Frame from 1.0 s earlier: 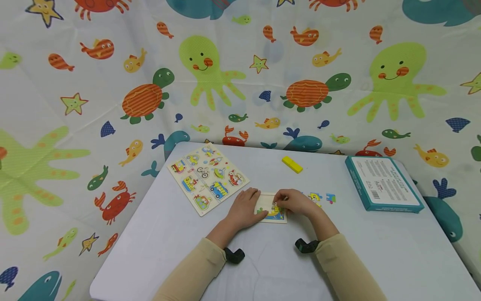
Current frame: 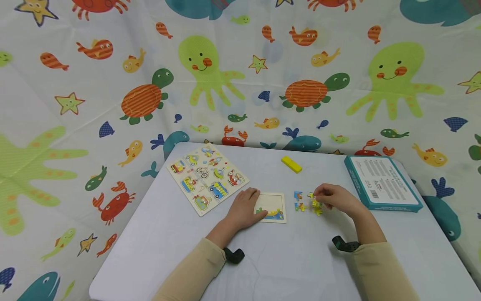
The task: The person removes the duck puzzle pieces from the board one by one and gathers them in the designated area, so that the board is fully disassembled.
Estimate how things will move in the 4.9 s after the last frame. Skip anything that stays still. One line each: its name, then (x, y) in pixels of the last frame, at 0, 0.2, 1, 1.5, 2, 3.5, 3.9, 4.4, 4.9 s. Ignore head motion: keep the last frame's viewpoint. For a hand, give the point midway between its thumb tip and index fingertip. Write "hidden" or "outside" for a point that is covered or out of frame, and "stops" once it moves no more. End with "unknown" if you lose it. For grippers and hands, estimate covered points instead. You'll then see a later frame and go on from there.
yellow and green duck puzzle piece: (316, 204) (325, 206) (333, 210) stops
right hand: (311, 198) (320, 200) (329, 206) (329, 206) (316, 198) (257, 208) stops

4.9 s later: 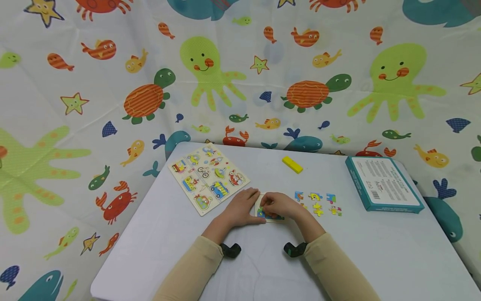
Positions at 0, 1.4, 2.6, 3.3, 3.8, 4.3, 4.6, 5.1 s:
blue and green corner puzzle piece: (262, 212) (280, 207) (302, 220) stops
right hand: (258, 209) (275, 203) (299, 215) (299, 214) (284, 208) (266, 208) (264, 210) (264, 213)

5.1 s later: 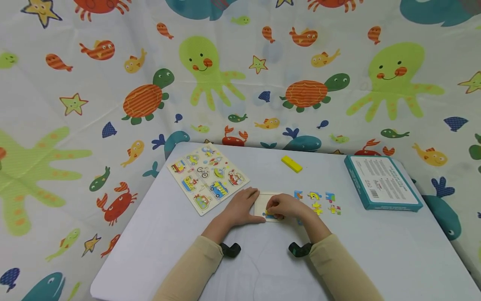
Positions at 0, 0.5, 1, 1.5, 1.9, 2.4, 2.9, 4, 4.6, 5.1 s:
yellow and blue edge puzzle piece: (270, 214) (270, 214) (270, 213) (274, 210) (289, 207) (308, 209) (318, 218) stops
right hand: (264, 213) (264, 212) (265, 211) (269, 207) (285, 204) (305, 206) (313, 214) (314, 215) (302, 204) (281, 204)

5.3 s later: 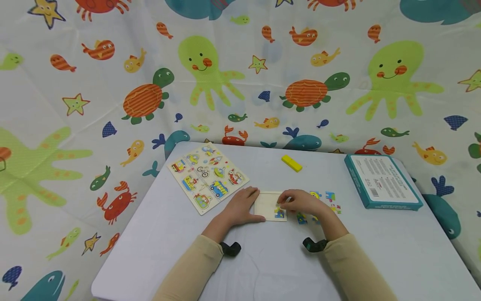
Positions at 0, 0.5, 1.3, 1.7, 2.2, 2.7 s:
blue and yellow corner puzzle piece: (280, 213) (280, 213) (280, 213) (280, 213) (280, 212) (296, 207)
right hand: (276, 206) (273, 210) (273, 209) (274, 209) (275, 208) (292, 202)

